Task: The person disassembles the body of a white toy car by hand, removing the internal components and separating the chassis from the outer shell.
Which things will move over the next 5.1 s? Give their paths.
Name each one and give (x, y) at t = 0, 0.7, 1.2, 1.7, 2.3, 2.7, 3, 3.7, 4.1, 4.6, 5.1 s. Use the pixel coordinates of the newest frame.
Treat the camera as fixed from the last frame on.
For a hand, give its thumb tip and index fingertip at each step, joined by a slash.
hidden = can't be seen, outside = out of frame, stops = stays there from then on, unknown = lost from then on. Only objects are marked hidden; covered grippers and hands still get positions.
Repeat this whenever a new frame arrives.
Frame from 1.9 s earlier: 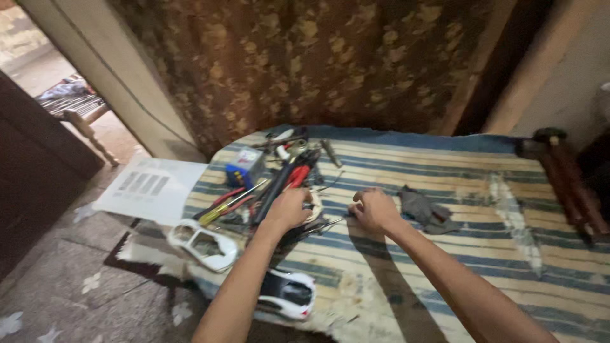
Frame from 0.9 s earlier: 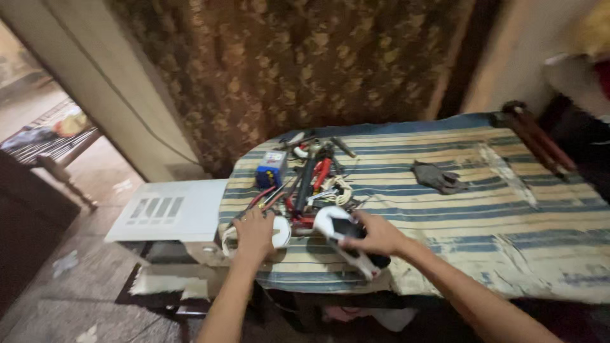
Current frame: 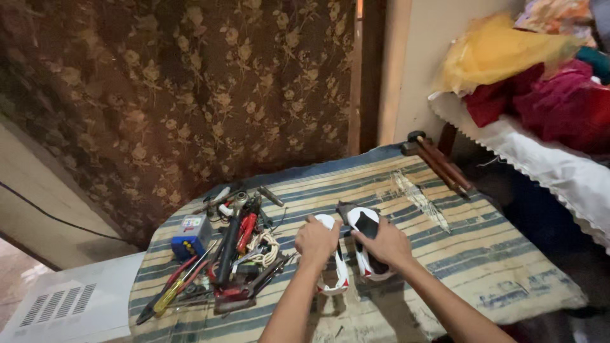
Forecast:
hollow white toy car shell: (332, 255) (328, 271) (333, 228) (339, 211) (343, 216) (345, 212) (340, 214) (340, 207) (341, 211) stops
white toy car with black roof: (370, 244) (373, 268) (384, 243) (383, 232) (384, 233) (384, 233) (384, 233) (383, 233) (421, 215) stops
dark gray rag: (350, 210) (350, 210) (350, 210) (350, 210) (426, 177) (395, 176) (385, 186) (373, 161) (363, 142) (332, 168) hidden
left hand: (341, 222)/(310, 223) (345, 271)/(317, 235) (347, 226)/(319, 203) (354, 225)/(326, 194) (354, 229)/(334, 201) (332, 206)/(359, 212) (330, 204)/(349, 208) (352, 221)/(331, 197) (354, 230)/(339, 199) stops
right hand: (353, 233)/(380, 222) (355, 237)/(379, 218) (365, 218)/(389, 202) (385, 204)/(400, 201) (456, 185)/(452, 200) (427, 196)/(433, 198) (408, 225)/(417, 217) (370, 231)/(394, 206) (397, 203)/(405, 193) (370, 222)/(367, 215) (360, 227)/(358, 218)

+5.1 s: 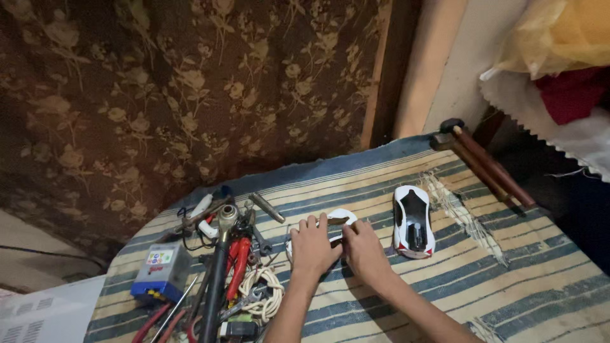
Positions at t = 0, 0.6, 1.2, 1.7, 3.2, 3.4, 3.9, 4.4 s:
dark gray rag: hidden hidden hidden hidden (361, 227) (360, 216) (357, 218) (353, 216)
right hand: (348, 243)/(345, 232) (354, 227)/(351, 223) (348, 236)/(346, 230) (352, 228)/(354, 228) (357, 225)/(354, 221) (354, 214)/(352, 211) stops

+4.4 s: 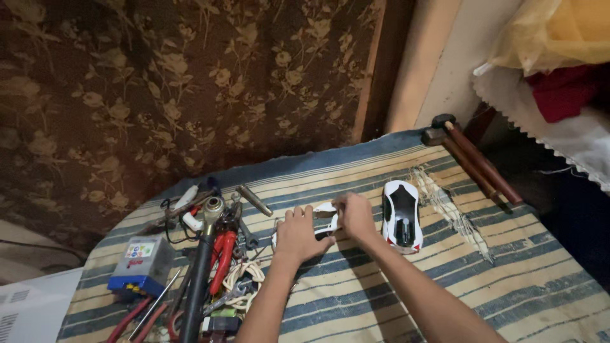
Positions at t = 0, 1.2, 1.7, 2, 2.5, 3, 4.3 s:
dark gray rag: (339, 210) (335, 223) (330, 219) (328, 220) (319, 219) hidden hidden
left hand: (333, 241)/(309, 212) (330, 240)/(311, 211) (328, 240)/(311, 210) (329, 241)/(308, 208) (321, 245)/(307, 216) (321, 248)/(300, 223) (317, 248)/(305, 219)
right hand: (341, 208)/(336, 202) (337, 219)/(331, 210) (337, 220)/(330, 211) (332, 217)/(328, 213) (321, 216)/(322, 212) (332, 215)/(327, 209) (317, 235)/(310, 220)

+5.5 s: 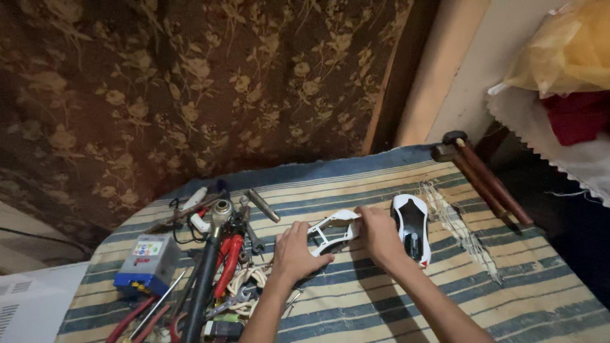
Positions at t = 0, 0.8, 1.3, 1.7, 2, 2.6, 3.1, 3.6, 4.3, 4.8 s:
hollow white toy car shell: (326, 234) (327, 235) (327, 234) (326, 235) (328, 234) (327, 233) (331, 230) (339, 229) (339, 226) (341, 223)
dark gray rag: hidden (334, 252) (326, 255) (323, 249) (320, 245) (314, 238) (321, 230) stops
left hand: (333, 258)/(312, 228) (326, 256)/(310, 230) (324, 255)/(311, 229) (323, 257)/(311, 231) (324, 256)/(311, 230) (324, 260)/(308, 226) (323, 250)/(314, 222) (327, 263)/(306, 225) (317, 260)/(304, 223) (318, 257)/(307, 223)
right hand: (362, 226)/(357, 216) (340, 250)/(330, 240) (326, 253)/(321, 242) (322, 243)/(316, 236) (328, 252)/(318, 241) (317, 248)/(308, 227) (327, 223)/(319, 208) (335, 221)/(332, 217) (325, 233)/(324, 223) (327, 228)/(324, 222)

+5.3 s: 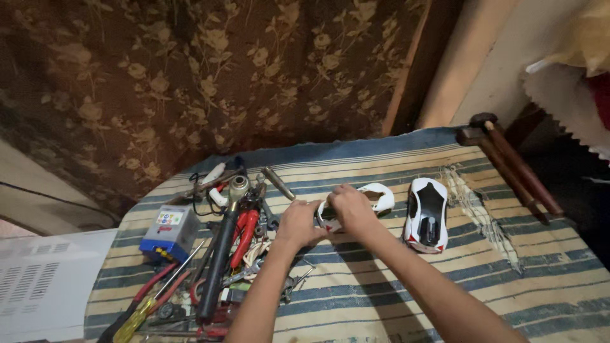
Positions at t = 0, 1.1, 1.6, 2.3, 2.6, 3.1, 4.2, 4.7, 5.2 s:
right hand: (332, 219)/(332, 206) (334, 214)/(332, 206) (330, 228)/(328, 210) (329, 227)/(328, 208) (330, 215)/(329, 203) (334, 204)/(332, 198) (331, 212)/(330, 202) (336, 198)/(334, 192) (323, 207)/(322, 204)

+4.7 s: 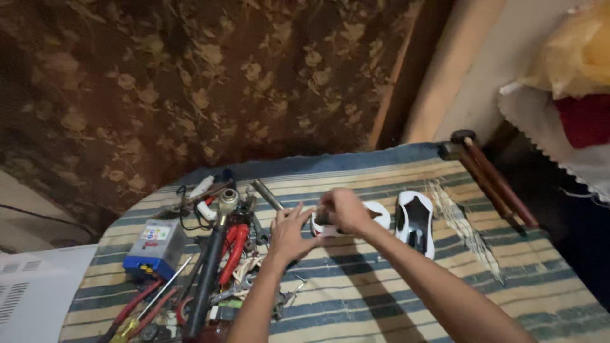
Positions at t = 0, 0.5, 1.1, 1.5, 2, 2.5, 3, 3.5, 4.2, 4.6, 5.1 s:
dark gray rag: (324, 216) (309, 230) (313, 226) (314, 228) (312, 226) (322, 223) (321, 231) (311, 229) (310, 228) (312, 231) (324, 238)
left hand: (324, 243)/(313, 209) (314, 245)/(309, 219) (316, 244)/(311, 214) (318, 241)/(316, 213) (318, 243)/(312, 216) (317, 244)/(314, 216) (320, 245)/(315, 216) (322, 246)/(314, 217) (321, 243)/(316, 222) (318, 241)/(316, 219) (320, 242)/(315, 214)
right hand: (327, 211)/(324, 205) (313, 220)/(312, 217) (313, 228)/(312, 220) (320, 229)/(322, 222) (317, 222)/(318, 218) (321, 211)/(324, 207) (322, 221)/(321, 216) (321, 230)/(319, 220) (316, 234)/(317, 221) (315, 237)/(315, 225) (329, 245)/(324, 240)

